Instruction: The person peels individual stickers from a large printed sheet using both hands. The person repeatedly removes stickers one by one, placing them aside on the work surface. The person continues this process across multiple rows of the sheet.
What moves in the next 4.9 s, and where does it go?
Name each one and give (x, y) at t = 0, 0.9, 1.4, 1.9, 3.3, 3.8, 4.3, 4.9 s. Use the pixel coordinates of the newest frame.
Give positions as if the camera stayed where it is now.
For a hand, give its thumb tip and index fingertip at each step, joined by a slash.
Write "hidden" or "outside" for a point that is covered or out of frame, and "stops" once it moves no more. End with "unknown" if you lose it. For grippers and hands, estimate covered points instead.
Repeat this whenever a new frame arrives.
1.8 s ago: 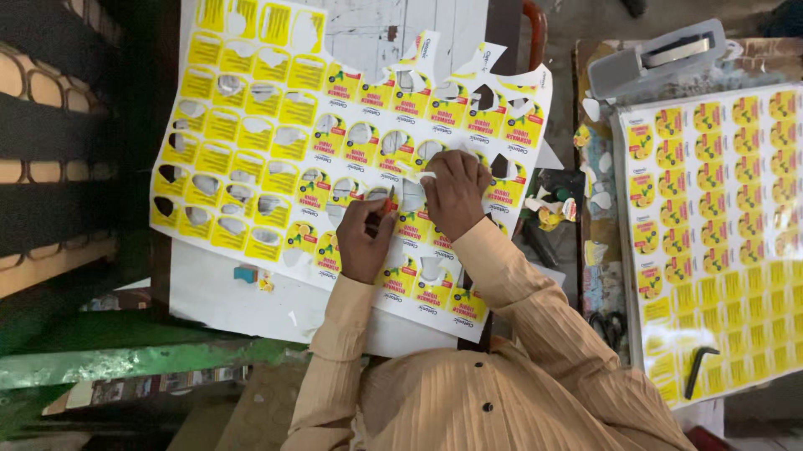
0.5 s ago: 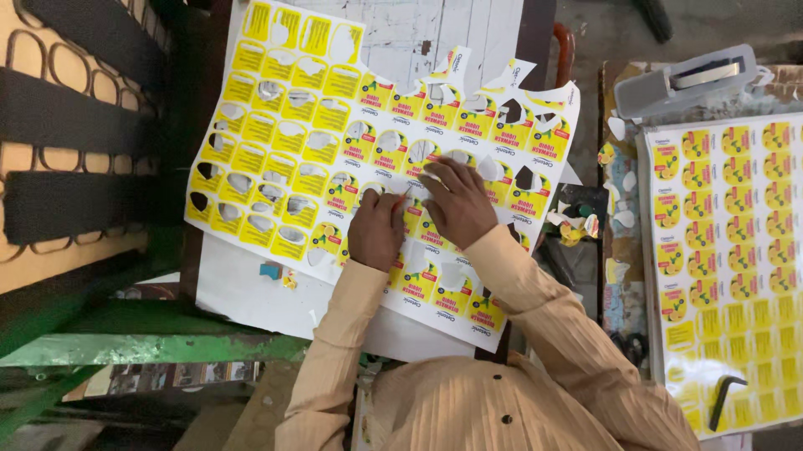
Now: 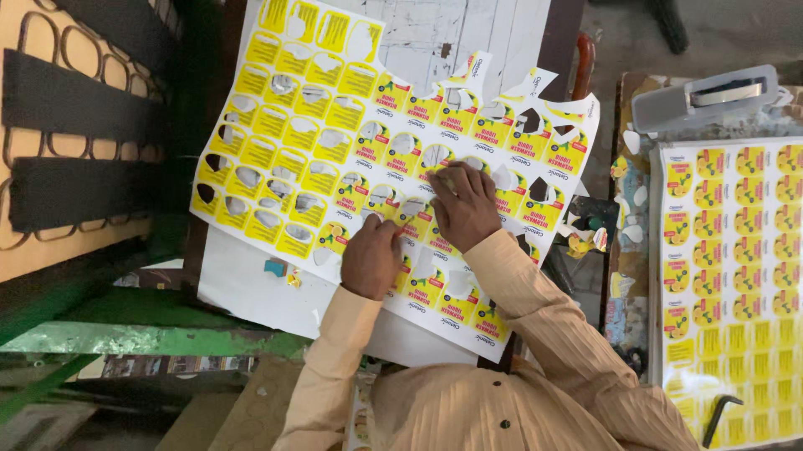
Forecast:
yellow label sheet with cut-out holes: (397, 168) (394, 164) (389, 173) (390, 173) (440, 175) (440, 175) (440, 211) (386, 229)
red craft knife: (397, 234) (386, 201) (400, 225) (405, 210) (330, 270) (329, 270) (328, 270) (342, 282)
left hand: (400, 231)/(398, 222) (380, 209)/(385, 204) (402, 230)/(399, 224) (406, 215)/(400, 205) (354, 232)/(355, 227) unknown
right hand: (437, 201)/(430, 176) (437, 204)/(423, 183) (425, 206)/(421, 181) (421, 205)/(412, 186) outside outside (684, 245)/(723, 221) (489, 257)/(484, 242)

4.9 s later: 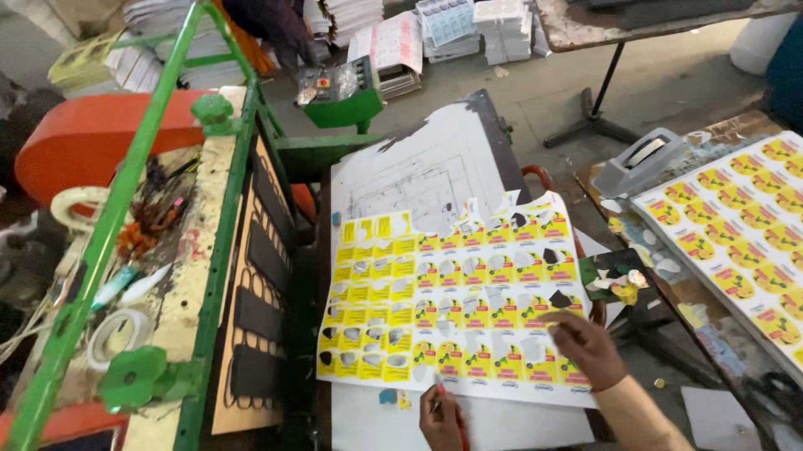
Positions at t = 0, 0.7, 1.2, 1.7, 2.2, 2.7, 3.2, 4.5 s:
yellow label sheet with cut-out holes: (447, 304) (433, 298) (438, 286) (429, 274) (426, 266) (426, 263) (426, 259) (416, 268)
red craft knife: (443, 398) (435, 402) (411, 381) (443, 316) (453, 320) (441, 320) (435, 311) (445, 316)
left hand: (448, 379)/(440, 370) (435, 375)/(433, 372) (419, 380)/(417, 371) (445, 320)/(440, 311) (456, 326)/(452, 323) (439, 330)/(438, 318) (420, 324)/(431, 309) (450, 326)/(444, 314)
right hand: (553, 331)/(543, 321) (569, 328)/(579, 303) (596, 348)/(616, 318) (457, 301)/(446, 288) (461, 305)/(449, 290) (460, 304)/(450, 290) (460, 303)/(450, 289) (443, 294)/(420, 288)

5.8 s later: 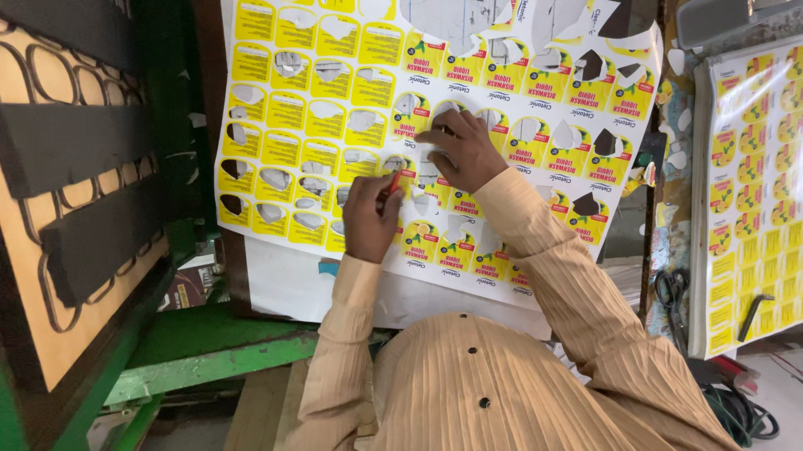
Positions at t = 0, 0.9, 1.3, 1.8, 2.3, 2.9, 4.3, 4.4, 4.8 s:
red craft knife: (394, 183) (391, 169) (395, 170) (384, 156) (385, 164) (386, 173) (343, 187) (340, 184) (348, 162)
left hand: (402, 188)/(395, 171) (395, 176)/(392, 157) (394, 180)/(391, 169) (380, 165)/(389, 153) (365, 170)/(369, 160) (395, 164)/(388, 166) (355, 181)/(341, 170) (350, 180)/(339, 164) (353, 159)/(348, 141)
right hand: (420, 151)/(401, 129) (404, 155)/(391, 120) (404, 159)/(392, 124) (403, 159)/(392, 122) (404, 158)/(391, 122) (381, 152)/(347, 131) (366, 138)/(366, 130) (365, 141)/(365, 132) (354, 120)/(331, 108)

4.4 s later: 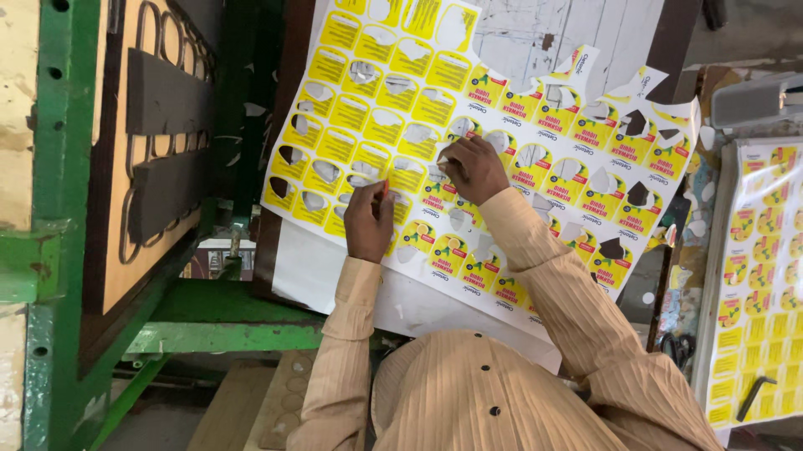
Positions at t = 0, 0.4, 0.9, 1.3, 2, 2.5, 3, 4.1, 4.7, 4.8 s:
red craft knife: (385, 189) (397, 171) (405, 174) (390, 163) (376, 151) (384, 166) (392, 182) (385, 177) (286, 252) (285, 251)
left hand: (396, 187)/(389, 171) (403, 169)/(402, 152) (405, 176)/(404, 168) (390, 163)/(398, 154) (371, 150)/(386, 147) (390, 160)/(389, 155) (402, 178)/(394, 174) (399, 176)/(385, 161) (307, 228)/(295, 219) (308, 227)/(295, 218)
right hand: (423, 153)/(425, 145) (417, 133)/(399, 118) (412, 142)/(396, 119) (409, 140)/(394, 119) (410, 140)/(395, 118) (370, 130)/(351, 110) (379, 142)/(359, 127) (370, 145)/(360, 138) (559, 233)/(543, 211) (614, 236)/(610, 227)

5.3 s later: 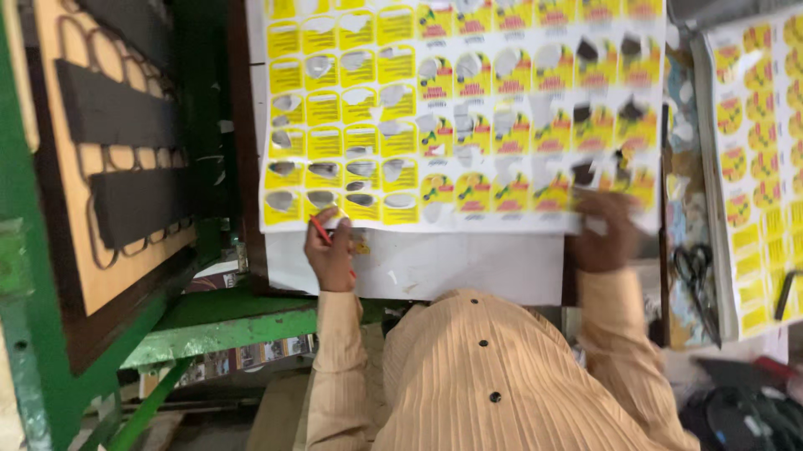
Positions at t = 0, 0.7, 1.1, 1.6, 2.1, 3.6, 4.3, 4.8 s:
yellow label sheet with cut-out holes: (459, 94) (461, 114) (461, 126) stops
red craft knife: (325, 236) (422, 236) (441, 211) (438, 209) (434, 230) (455, 234) (425, 245) (419, 239)
left hand: (349, 218)/(336, 209) (420, 251)/(424, 231) (431, 217)/(443, 210) (425, 215)/(440, 210) (431, 242)/(433, 233) (454, 245)/(451, 238) (428, 254)/(423, 242) (419, 246)/(420, 234)
right hand: (584, 208)/(574, 196) (479, 227)/(474, 193) (469, 233)/(469, 197) (472, 234)/(472, 198) (478, 232)/(475, 198) (484, 213)/(474, 199) (462, 220)/(460, 211) (471, 218)/(457, 207)

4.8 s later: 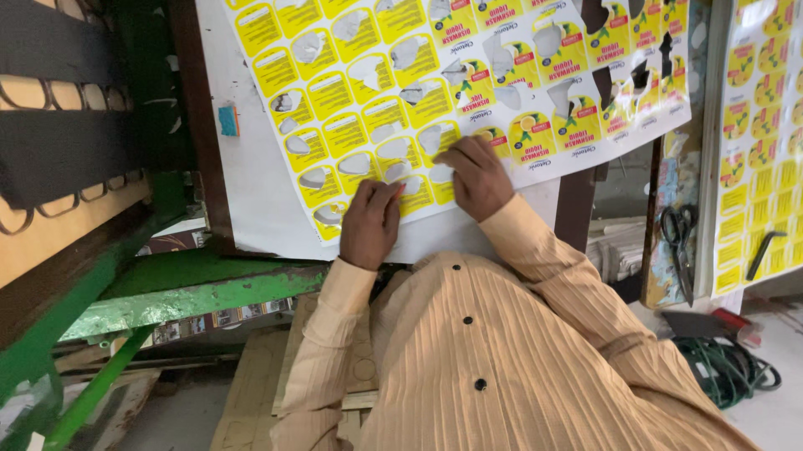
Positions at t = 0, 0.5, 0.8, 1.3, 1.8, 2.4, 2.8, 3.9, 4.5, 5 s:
yellow label sheet with cut-out holes: (444, 60) (441, 66) (440, 64) (441, 69) (443, 71) (454, 50) stops
red craft knife: (398, 192) (394, 193) (406, 199) (389, 192) (362, 156) (379, 182) (398, 175) (392, 184) (384, 185) (357, 204)
left hand: (397, 200)/(398, 186) (398, 200)/(389, 200) (414, 195)/(403, 198) (389, 202)/(391, 193) (376, 172)/(384, 166) (381, 191)/(376, 179) (399, 179)/(392, 181) (393, 192)/(390, 188) (381, 194)/(380, 187) (359, 213)/(352, 198)
right hand: (455, 170)/(439, 156) (424, 177)/(412, 150) (419, 169)/(404, 146) (424, 168)/(406, 147) (424, 169)/(408, 149) (445, 151)/(429, 130) (423, 164)/(405, 145) (419, 177)/(403, 149) (424, 176)/(407, 152) (424, 164)/(422, 157)

